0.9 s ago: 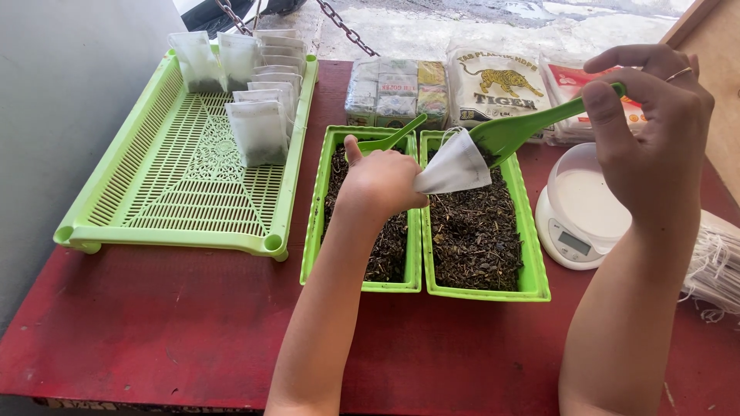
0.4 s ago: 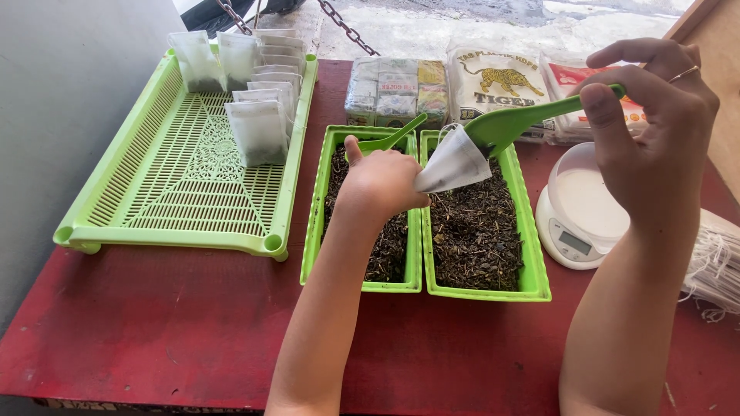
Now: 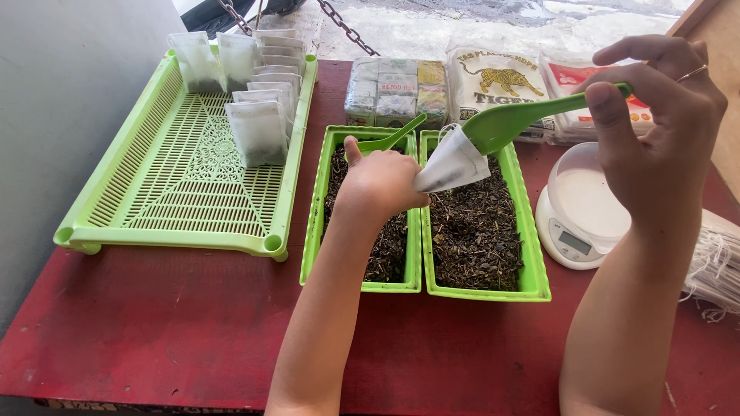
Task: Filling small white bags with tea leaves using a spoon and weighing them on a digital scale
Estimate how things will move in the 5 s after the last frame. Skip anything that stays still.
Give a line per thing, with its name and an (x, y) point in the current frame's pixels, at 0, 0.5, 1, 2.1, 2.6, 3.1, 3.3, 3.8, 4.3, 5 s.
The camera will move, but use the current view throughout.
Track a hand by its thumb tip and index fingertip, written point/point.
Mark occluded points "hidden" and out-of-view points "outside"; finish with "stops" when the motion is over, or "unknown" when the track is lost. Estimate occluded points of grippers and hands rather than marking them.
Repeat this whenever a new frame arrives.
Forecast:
small white tea bag: (454, 163) (442, 154) (449, 154) (469, 135) (472, 151) (479, 135) (477, 137) (491, 99) (485, 96) (469, 95)
green plastic spoon: (526, 114) (527, 134) (478, 185) stops
left hand: (429, 200)/(408, 194) (417, 192)/(399, 188) (420, 191)/(406, 184) (454, 185)/(423, 173) (457, 195)/(433, 161) (453, 177)/(431, 182) (450, 169)/(441, 174) (461, 146)/(453, 143) (457, 147)/(444, 159) (451, 150)/(444, 160)
right hand: (594, 78)/(585, 95) (577, 90)/(572, 94) (512, 160)/(531, 187) (502, 132)/(502, 126) (506, 126)/(507, 119) (507, 127)/(502, 97) (484, 150)/(479, 104) (490, 144)/(481, 117) (495, 135)/(489, 119) (499, 129)/(501, 118)

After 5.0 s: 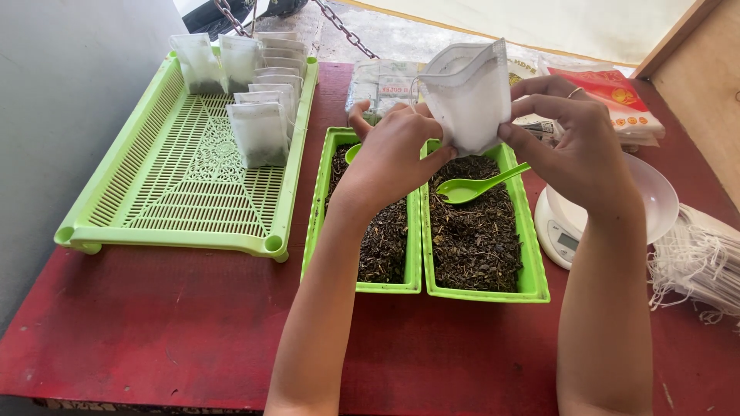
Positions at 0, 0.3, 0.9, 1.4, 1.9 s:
small white tea bag: (469, 97) (471, 91) (483, 86) (483, 92) (493, 104)
left hand: (452, 151)/(445, 160) (443, 145)/(440, 155) (466, 145)/(447, 146) (481, 157)/(450, 158) (471, 163)/(451, 162)
right hand: (500, 130)/(501, 120) (507, 125)/(513, 117) (499, 124)/(495, 114) (479, 147)/(476, 142) (487, 138)/(478, 124)

